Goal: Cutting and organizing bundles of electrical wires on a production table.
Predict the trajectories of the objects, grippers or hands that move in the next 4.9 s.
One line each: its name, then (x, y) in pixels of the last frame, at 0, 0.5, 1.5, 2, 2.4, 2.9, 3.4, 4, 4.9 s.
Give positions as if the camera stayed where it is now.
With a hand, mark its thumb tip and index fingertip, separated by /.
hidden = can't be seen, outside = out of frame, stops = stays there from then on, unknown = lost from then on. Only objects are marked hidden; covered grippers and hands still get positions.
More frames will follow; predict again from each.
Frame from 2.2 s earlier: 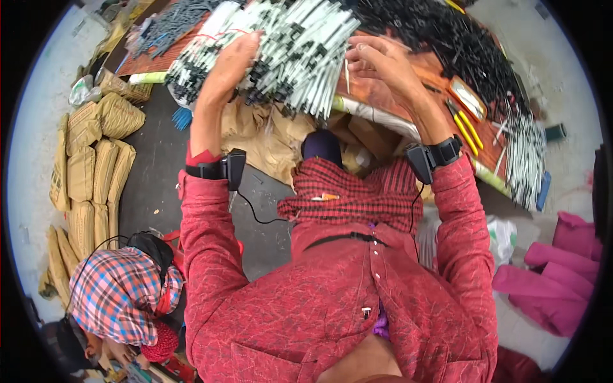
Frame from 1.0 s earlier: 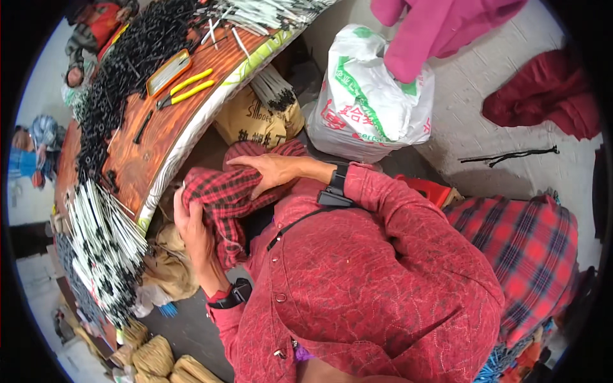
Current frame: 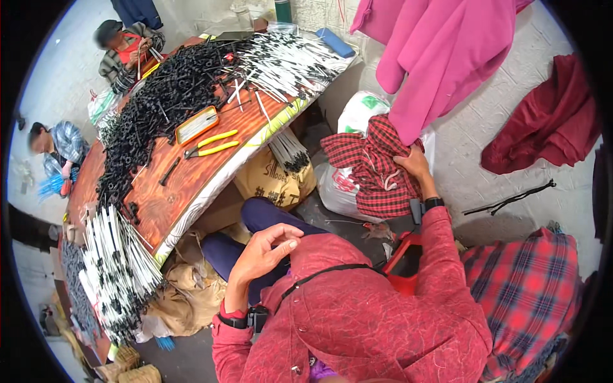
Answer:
pink fleece jacket: (448, 53) (448, 53) (448, 53) (448, 53) (448, 53) outside hidden outside outside
left hand: (297, 245)/(299, 237) (248, 263)/(241, 252) (251, 268)/(247, 261) (222, 253)/(231, 252) (220, 183)/(230, 187) (254, 32)/(266, 40) outside outside unknown
right hand: (397, 157)/(407, 143) (319, 201)/(323, 198) (280, 246)/(288, 240) (314, 199)/(318, 209) (455, 33)/(454, 43) unknown

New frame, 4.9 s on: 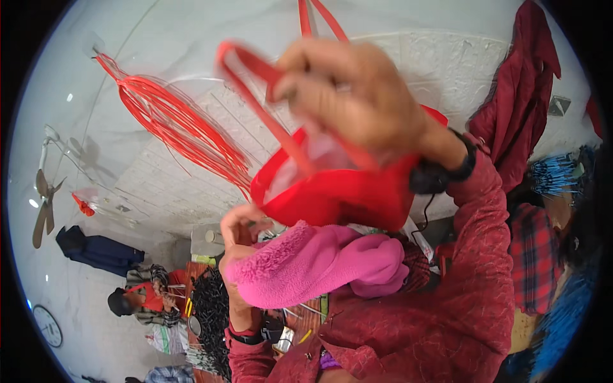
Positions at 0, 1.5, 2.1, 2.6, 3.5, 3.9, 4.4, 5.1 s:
pink fleece jacket: (311, 265) (344, 317) (327, 284) (326, 198) (341, 130) (349, 131) (343, 144) (353, 133)
red tote bag: (340, 182) (354, 194) (347, 177) (355, 125) (430, 110) (436, 111) (442, 112) (442, 112)
white tissue: hidden hidden (355, 193) (365, 147) (366, 5) (376, 18) (374, 55) (368, 19)
left hand: (283, 268)/(274, 253) (306, 354)/(316, 349) (300, 266)/(293, 261) (292, 157)/(290, 124) (292, 15)/outside (334, 23)/(321, 2) (326, 53)/(309, 24) (315, 53)/(305, 13)
right hand: (286, 90)/(280, 94) (342, 212)/(334, 207) (366, 200)/(343, 197) (341, 188)/(333, 170) (333, 7)/outside (363, 12)/(372, 9) (366, 43)/(364, 30) (369, 10)/outside

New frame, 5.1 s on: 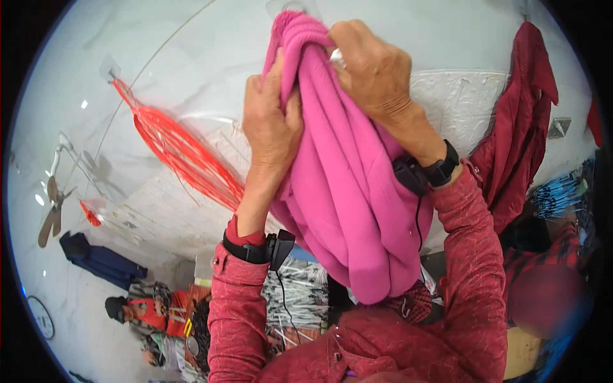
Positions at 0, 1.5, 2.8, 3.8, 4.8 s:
pink fleece jacket: (345, 168) (351, 170) (405, 193) stops
white tissue: (337, 57) (394, 68) hidden hidden hidden
left hand: (296, 93)/(284, 57) (268, 134)/(261, 77) (293, 287)/(284, 268) (281, 335)/(279, 326) (291, 347)/(293, 340)
right hand: (339, 49)/(337, 37) (356, 87)/(360, 74) unknown

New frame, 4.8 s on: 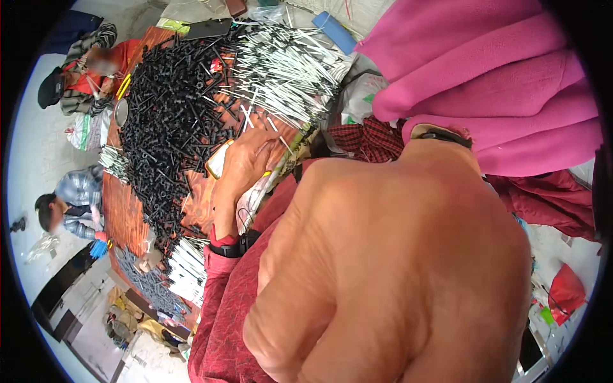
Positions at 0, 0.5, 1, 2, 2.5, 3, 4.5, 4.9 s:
white tissue: hidden (264, 378) hidden hidden outside (280, 361) hidden hidden
left hand: (268, 148)/(276, 138) (266, 160)/(271, 148) (240, 187)/(243, 175) (250, 210)/(255, 201) (262, 208)/(267, 199) (268, 207)/(275, 198) (251, 225)/(256, 213) (252, 220)/(257, 209)

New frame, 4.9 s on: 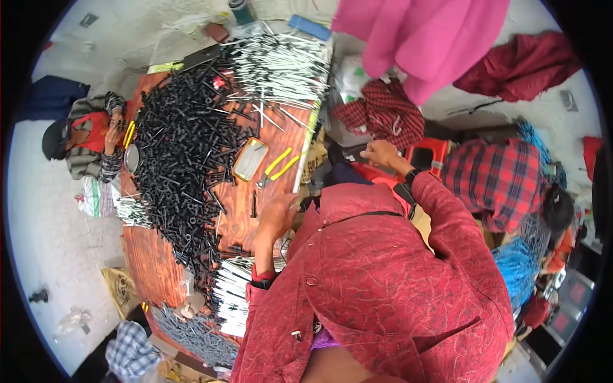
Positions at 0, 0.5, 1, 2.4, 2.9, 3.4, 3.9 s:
left hand: (295, 207)/(296, 194) (286, 203)/(282, 193) (291, 186)/(286, 179) (296, 181)/(290, 177) (294, 168)/(287, 164) (295, 166)/(290, 163) (280, 136)/(260, 121)
right hand: (363, 154)/(369, 153) (325, 49)/(327, 42) (316, 46)/(320, 32) (236, 18)/(228, 0) (240, 10)/outside (245, 2)/outside outside

